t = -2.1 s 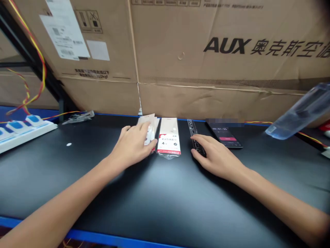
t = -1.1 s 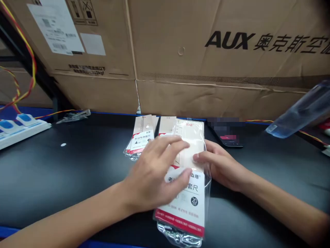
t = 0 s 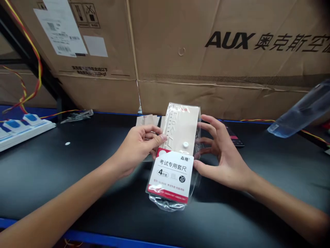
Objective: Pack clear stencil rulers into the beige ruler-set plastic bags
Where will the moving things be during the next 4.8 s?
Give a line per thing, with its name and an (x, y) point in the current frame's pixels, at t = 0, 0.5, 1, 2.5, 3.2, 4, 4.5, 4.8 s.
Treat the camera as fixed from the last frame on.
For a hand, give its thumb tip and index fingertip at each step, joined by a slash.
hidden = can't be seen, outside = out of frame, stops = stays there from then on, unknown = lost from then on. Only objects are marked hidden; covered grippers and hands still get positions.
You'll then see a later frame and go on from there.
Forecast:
beige ruler-set plastic bag with red trim: (175, 156) (175, 151) (176, 155) (164, 135) (164, 135) (145, 129) (167, 133) (170, 132)
clear stencil ruler: (171, 128) (167, 124) (171, 128) (198, 138) (196, 135) (193, 126) stops
left hand: (170, 138)/(165, 137) (168, 134)/(163, 136) (168, 135)/(166, 137) (163, 136)/(161, 126) (164, 136)/(163, 122) (148, 125)/(148, 122) (160, 128)/(163, 129) (154, 129)/(153, 132)
right hand: (193, 160)/(201, 117) (198, 146)/(198, 144) (195, 147)/(197, 145) (195, 130)/(199, 134) (193, 132)/(196, 131) (182, 141)/(180, 132) (180, 142)/(181, 129) (181, 137)/(183, 130)

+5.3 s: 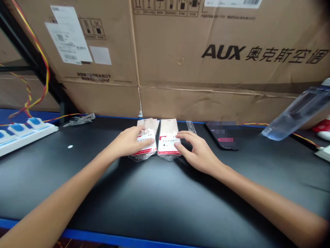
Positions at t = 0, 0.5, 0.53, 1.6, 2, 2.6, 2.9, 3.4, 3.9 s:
beige ruler-set plastic bag with red trim: (145, 136) (147, 135) (146, 135) (179, 154) (176, 157) (181, 171) (179, 169) (174, 158) (172, 155)
clear stencil ruler: hidden hidden hidden (174, 132) (172, 134) (175, 144) (174, 145) (169, 137) (167, 135)
left hand: (153, 140)/(146, 131) (155, 139)/(148, 137) (155, 140)/(148, 137) (172, 148)/(169, 135) (177, 149)/(177, 142) (178, 159)/(178, 158) (178, 158)/(183, 151) (175, 148)/(178, 136) (172, 145)/(176, 131)
right hand: (177, 144)/(174, 139) (176, 150)/(172, 150) (176, 151)/(172, 151) (184, 150)/(176, 132) (177, 148)/(174, 139) (184, 158)/(184, 164) (186, 160)/(181, 160) (185, 148)/(179, 133) (188, 149)/(179, 142)

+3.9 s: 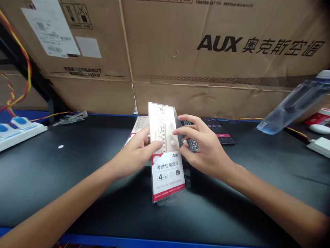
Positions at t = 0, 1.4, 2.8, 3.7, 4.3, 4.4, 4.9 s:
beige ruler-set plastic bag with red trim: (166, 153) (168, 155) (159, 148) (158, 146) (160, 146) (165, 139) (161, 134)
clear stencil ruler: (162, 132) (162, 135) (195, 135) (189, 134) (184, 126) stops
left hand: (167, 143)/(171, 128) (166, 144)/(172, 135) (160, 137)/(162, 131) (160, 136)/(163, 129) (164, 139)/(165, 134) (165, 142)/(165, 136) (165, 148)/(162, 138)
right hand: (184, 146)/(174, 139) (176, 143)/(177, 140) (193, 127)/(194, 130) (193, 131)/(192, 129) (176, 141)/(178, 132) (179, 136)/(181, 130) (171, 155)/(167, 140)

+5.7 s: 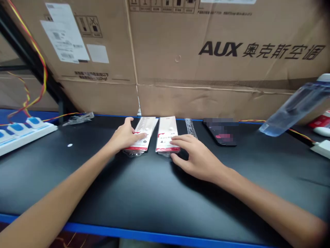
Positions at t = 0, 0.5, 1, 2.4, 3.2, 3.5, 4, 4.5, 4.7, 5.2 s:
beige ruler-set plastic bag with red trim: (142, 134) (141, 133) (166, 142) (181, 160) (175, 137) (173, 139) (172, 137) (169, 141) (170, 139) (171, 145)
clear stencil ruler: hidden hidden (163, 124) (177, 136) (169, 119) (169, 119) (171, 120) (186, 127) (189, 123) (204, 117)
left hand: (147, 134)/(133, 120) (144, 135)/(135, 122) (174, 146)/(175, 138) (177, 162)/(184, 157) (173, 141)/(174, 130) (171, 141)/(175, 130) (173, 148)/(178, 141) (174, 149)/(177, 140) (174, 148)/(177, 139) (175, 150)/(176, 146)
right hand: (176, 154)/(170, 148) (175, 158)/(167, 156) (176, 144)/(174, 136) (189, 152)/(181, 152) (192, 129)/(195, 128) (190, 132)/(190, 126) (183, 140)/(188, 136) (185, 136)/(192, 128) (189, 131)/(197, 121) (207, 115)/(216, 108)

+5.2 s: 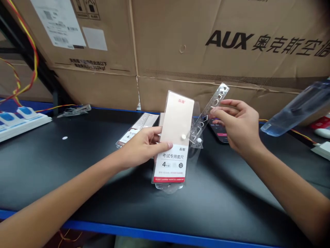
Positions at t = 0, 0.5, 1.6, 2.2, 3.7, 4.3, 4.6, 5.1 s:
beige ruler-set plastic bag with red trim: (174, 141) (167, 139) (164, 134) (168, 135) (166, 124) stops
beige ruler-set plastic bag with brown trim: (137, 130) (137, 130) (137, 130) (137, 130) (143, 128) (169, 128) (179, 141) (168, 144)
clear stencil ruler: (209, 113) (201, 130) (193, 130) (193, 127) stops
left hand: (177, 146)/(178, 142) (173, 141)/(173, 135) (169, 135)/(169, 132) (165, 136)/(161, 127) (148, 132)/(145, 128) (168, 140)/(160, 134) (172, 137)/(164, 129) (176, 141)/(177, 140)
right hand: (212, 111)/(221, 104) (202, 121)/(205, 118) (202, 148)/(187, 132) (184, 158)/(174, 136) (184, 152)/(175, 149) (182, 149)/(175, 134) (186, 141)/(176, 131) (179, 142)/(187, 127)

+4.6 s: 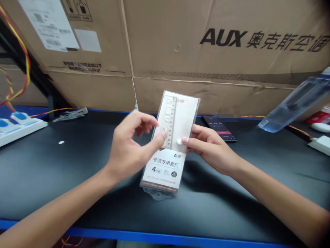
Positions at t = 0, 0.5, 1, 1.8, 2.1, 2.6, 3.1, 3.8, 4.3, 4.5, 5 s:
beige ruler-set plastic bag with brown trim: (170, 144) (161, 147) (161, 153) (167, 165) (162, 168) (154, 154) (148, 153) (166, 150) (169, 159) (163, 161) (157, 159)
left hand: (168, 138)/(160, 130) (172, 142)/(173, 141) (173, 143)/(173, 151) (177, 154)/(176, 160) (179, 154)/(178, 159) (171, 139)/(177, 141) (162, 133)/(172, 134) (162, 133)/(179, 134) (164, 136)/(181, 139) (163, 136)/(178, 138) (162, 135)/(176, 136)
right hand: (182, 142)/(172, 132) (176, 143)/(183, 127) (178, 150)/(173, 144) (186, 160)/(192, 161) (189, 160)/(195, 163) (192, 148)/(194, 149) (186, 139)/(187, 130) (189, 138)/(194, 129) (188, 146)/(190, 135) (186, 154)/(190, 134) (183, 160)/(189, 135)

